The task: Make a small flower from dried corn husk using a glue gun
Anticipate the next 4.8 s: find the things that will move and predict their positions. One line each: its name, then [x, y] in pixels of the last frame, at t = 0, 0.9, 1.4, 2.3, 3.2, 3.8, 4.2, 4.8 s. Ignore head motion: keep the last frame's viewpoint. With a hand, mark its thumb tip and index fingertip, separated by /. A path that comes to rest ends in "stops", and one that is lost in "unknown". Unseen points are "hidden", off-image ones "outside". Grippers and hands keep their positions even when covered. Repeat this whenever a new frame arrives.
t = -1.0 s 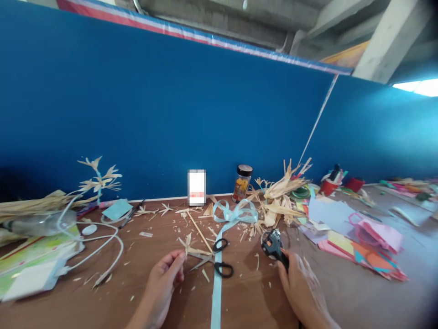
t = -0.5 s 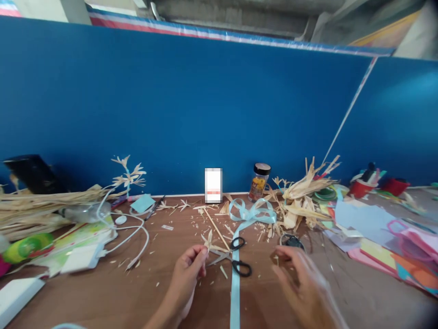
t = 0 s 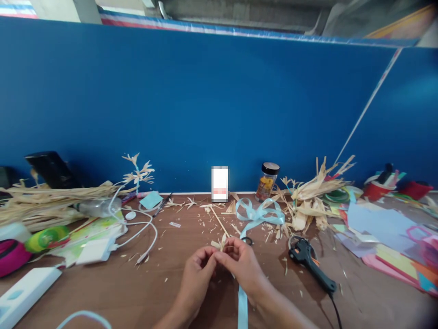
small corn husk flower: [220, 245] [222, 248] [220, 247] [219, 246] [221, 247] [216, 248] [218, 247] [211, 242]
right hand: [218, 254]/[223, 248] [225, 247]/[227, 242] [225, 250]/[228, 241] [223, 255]/[223, 253] [224, 256]/[226, 258] [222, 261]/[215, 253] [224, 258]/[217, 248] [227, 255]/[223, 251]

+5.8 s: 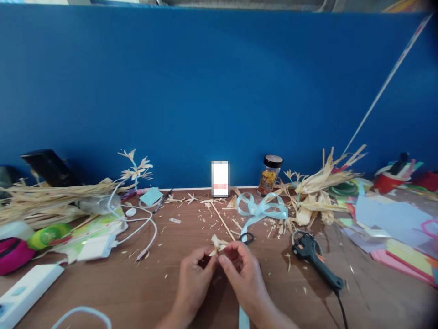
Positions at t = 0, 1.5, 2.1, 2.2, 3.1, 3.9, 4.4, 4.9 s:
small corn husk flower: [217, 246] [228, 258] [223, 251] [224, 253] [224, 248] [222, 245] stops
left hand: [220, 255]/[221, 256] [224, 263]/[226, 274] [220, 262]/[224, 266] [220, 264]/[223, 270] [224, 256]/[227, 253] [224, 257]/[226, 260] [220, 254]/[221, 260] [222, 253]/[225, 257]
right hand: [224, 256]/[223, 253] [231, 245]/[233, 259] [231, 252]/[230, 254] [230, 253]/[229, 257] [228, 252]/[225, 250] [228, 250]/[226, 253] [225, 255]/[224, 250] [228, 251]/[227, 253]

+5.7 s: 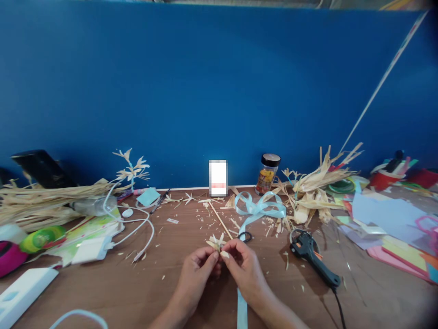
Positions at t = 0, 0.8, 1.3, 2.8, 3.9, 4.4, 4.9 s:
left hand: [219, 253]/[222, 255] [219, 255]/[223, 261] [221, 256]/[225, 268] [219, 258]/[221, 264] [219, 258]/[221, 265] [225, 262]/[227, 267] [220, 257]/[222, 258]

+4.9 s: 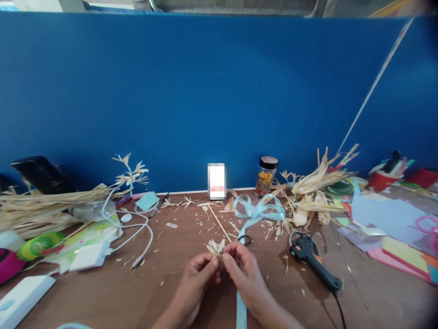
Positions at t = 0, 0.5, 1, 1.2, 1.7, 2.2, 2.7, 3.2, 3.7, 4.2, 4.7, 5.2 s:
small corn husk flower: [217, 249] [217, 252] [217, 252] [217, 249] [202, 240] [200, 241] [206, 243] [207, 245] [214, 248] stops
left hand: [219, 261]/[221, 262] [219, 261]/[221, 271] [219, 261]/[221, 269] [217, 259]/[219, 263] [205, 249]/[207, 250] [204, 249]/[206, 252] [209, 253]/[213, 255] [210, 254]/[214, 256] [214, 258]/[219, 261] [215, 257]/[218, 263] stops
right hand: [225, 253]/[225, 258] [222, 258]/[222, 260] [223, 258]/[223, 262] [224, 257]/[223, 261] [221, 263]/[220, 259] [222, 265]/[214, 262] [219, 248]/[217, 247] [215, 252]/[214, 251] [221, 244]/[220, 251] [223, 245]/[222, 253] [218, 249]/[219, 255] [218, 250]/[219, 256]

